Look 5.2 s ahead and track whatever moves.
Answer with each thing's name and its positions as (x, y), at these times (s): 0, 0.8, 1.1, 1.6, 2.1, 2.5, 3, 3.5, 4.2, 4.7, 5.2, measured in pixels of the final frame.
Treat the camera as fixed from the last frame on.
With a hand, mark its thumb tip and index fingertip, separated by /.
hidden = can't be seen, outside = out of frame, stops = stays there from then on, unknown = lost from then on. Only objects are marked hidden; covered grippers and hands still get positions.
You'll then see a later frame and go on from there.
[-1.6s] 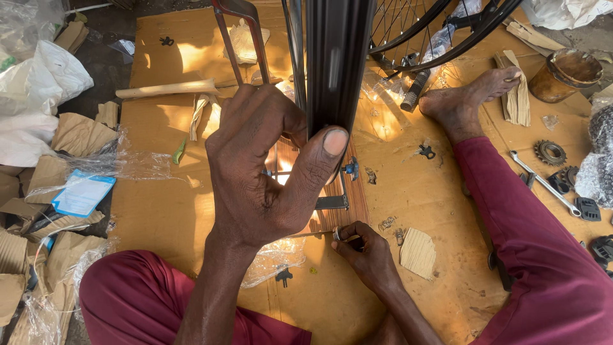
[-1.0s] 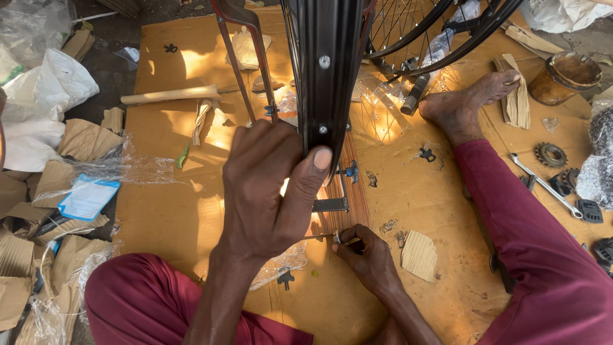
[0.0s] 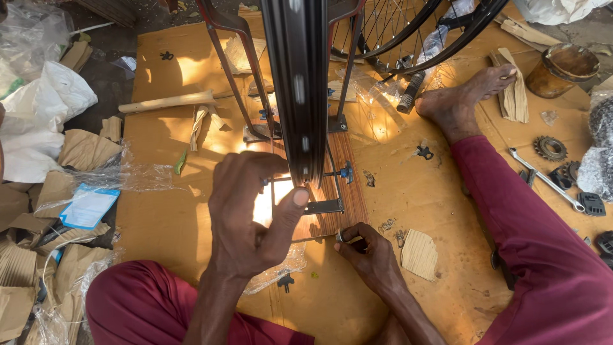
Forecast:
black spoked bicycle wheel: (300, 77) (280, 71) (282, 73) (314, 49) outside outside outside outside outside outside outside
round silver spoke wrench: (339, 236) (367, 170) (358, 156) (347, 149) outside outside outside hidden hidden outside outside
left hand: (303, 188)/(287, 169) (302, 197)/(294, 173) (303, 195)/(295, 178) (312, 194)/(301, 172) (338, 43)/outside (342, 4)/outside outside outside (354, 10)/outside outside outside
right hand: (338, 245)/(347, 242) (363, 190)/(374, 154) (352, 179)/(363, 138) (345, 174)/(348, 131) (325, 12)/outside outside outside outside (356, 21)/(347, 10) outside outside

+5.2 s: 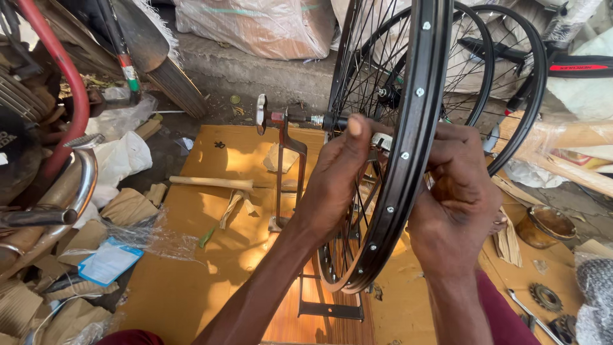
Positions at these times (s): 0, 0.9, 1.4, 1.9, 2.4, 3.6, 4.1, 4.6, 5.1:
black spoked bicycle wheel: (407, 129) (408, 136) (406, 135) (406, 132) (405, 121) (410, 128) (403, 142) (363, 189) (350, 202)
round silver spoke wrench: (382, 142) (387, 139) (374, 165) (429, 152) hidden (391, 130) (389, 244) (388, 310) (368, 340)
left hand: (357, 130)/(394, 151) (367, 126)/(397, 135) (406, 264)/(361, 191) (409, 226)/(387, 183) (398, 166)/(387, 125) (373, 119)/(407, 124) (382, 119)/(385, 118) (292, 228)/(322, 250) (327, 277)/(319, 245)
right hand: (395, 158)/(406, 156) (392, 156)/(417, 148) (389, 179)/(396, 170) (423, 159)/(425, 136) (395, 157)/(405, 140) (382, 155)/(402, 152) (393, 167)/(406, 159) (381, 329)/(388, 322) outside

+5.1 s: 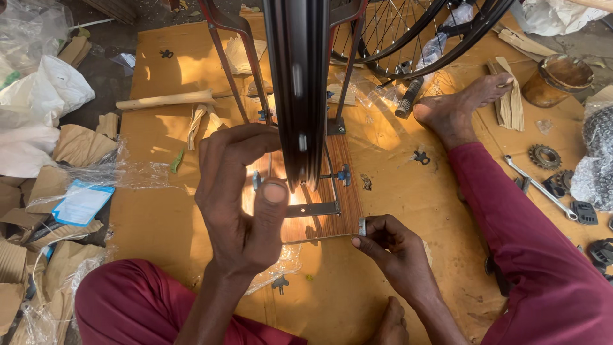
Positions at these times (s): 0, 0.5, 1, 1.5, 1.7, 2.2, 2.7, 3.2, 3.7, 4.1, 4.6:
black spoked bicycle wheel: (299, 81) (304, 80) (309, 79) (307, 77) (310, 79) (308, 79) (308, 71) (305, 72) (318, 43) (331, 12) outside
round silver spoke wrench: (362, 227) (362, 229) (360, 230) (360, 232) (359, 233) (358, 232) (364, 225) (372, 184) (352, 144) (361, 99) outside
left hand: (280, 178)/(276, 144) (311, 164)/(286, 158) (313, 168)/(288, 162) (311, 176)/(304, 179) (314, 180)/(303, 183) (305, 177)/(301, 180) (293, 184)/(302, 172) (263, 177)/(291, 157) (294, 198)/(306, 173) (321, 160)/(317, 138) (332, 143)/(329, 129)
right hand: (357, 240)/(364, 235) (358, 243)/(364, 238) (357, 244)/(363, 241) (356, 245)/(363, 240) (356, 245)/(362, 240) (356, 246)/(364, 242) (360, 239)/(365, 232) (364, 205)/(380, 174) (345, 168)/(357, 127) (346, 125)/(365, 71) (334, 16)/outside

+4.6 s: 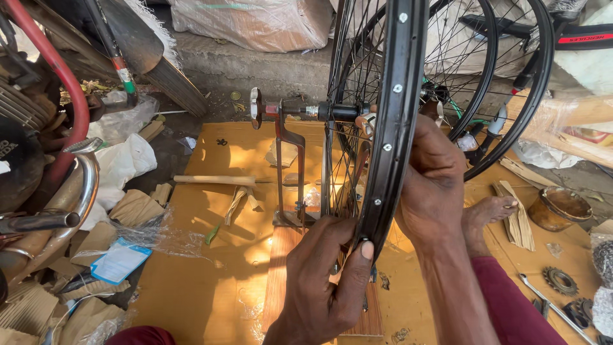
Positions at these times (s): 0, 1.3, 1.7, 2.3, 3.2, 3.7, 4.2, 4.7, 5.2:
black spoked bicycle wheel: (391, 115) (396, 123) (401, 122) (400, 125) (404, 102) (403, 125) (404, 122) (405, 124) (407, 119)
round silver spoke wrench: (370, 125) hidden (380, 114) (381, 108) (382, 105) (382, 100) hidden hidden hidden
left hand: (367, 243)/(365, 230) (373, 83)/(398, 135) (352, 98)/(394, 111) (378, 226)/(369, 197) (400, 127)/(384, 79) (340, 93)/(392, 92) (386, 72)/(393, 131) (406, 222)/(370, 149) (422, 171)/(375, 92)
right hand: (375, 150)/(381, 119) (385, 133)/(393, 91) (363, 130)/(404, 115) (366, 133)/(386, 99) (403, 98)/(397, 85) (361, 102)/(396, 100) (383, 127)/(405, 116) (384, 185)/(392, 169) (391, 117)/(411, 108)

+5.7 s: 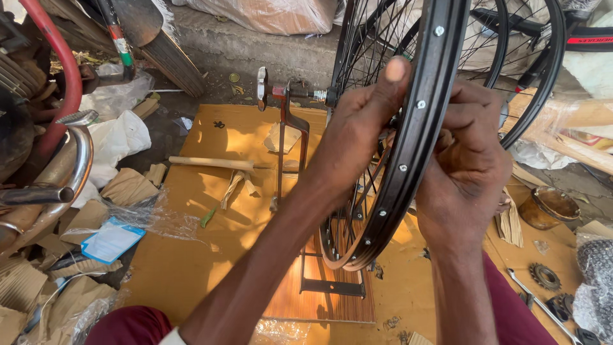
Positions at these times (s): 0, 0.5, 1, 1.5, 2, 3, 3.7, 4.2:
round silver spoke wrench: hidden (450, 109) (420, 108) (391, 108) hidden hidden hidden hidden
left hand: (401, 74)/(413, 128) (370, 170)/(357, 122) (427, 184)/(391, 97) (374, 141)/(395, 80) (393, 80)/(396, 133) (435, 179)/(391, 88) (392, 96)/(388, 164) (406, 233)/(372, 158)
right hand: (399, 126)/(413, 123) (423, 128)/(439, 121) (400, 132)/(403, 129) (380, 112)/(404, 111) (395, 139)/(413, 140) (404, 112)/(405, 110) (380, 166)/(399, 158) (389, 182)/(399, 156)

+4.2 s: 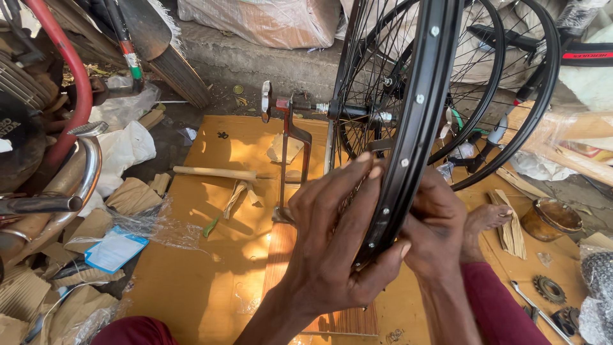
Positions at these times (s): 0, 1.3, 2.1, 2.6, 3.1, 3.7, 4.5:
black spoked bicycle wheel: (412, 120) (408, 126) (354, 178) (356, 187) (361, 187) stops
round silver spoke wrench: hidden hidden (398, 299) (382, 317) (379, 319) (377, 321) (374, 324)
left hand: (407, 243)/(374, 169) (398, 110)/(393, 150) (289, 222)/(313, 239) (327, 267)/(318, 239) (351, 264)/(331, 253) (347, 265)/(332, 256) (346, 270)/(331, 256)
right hand: (390, 192)/(400, 167) (375, 162)/(398, 165) (389, 311)/(398, 306) (375, 330)/(384, 328) (372, 329)/(380, 328) (371, 332)/(378, 332) (369, 335)/(376, 334)

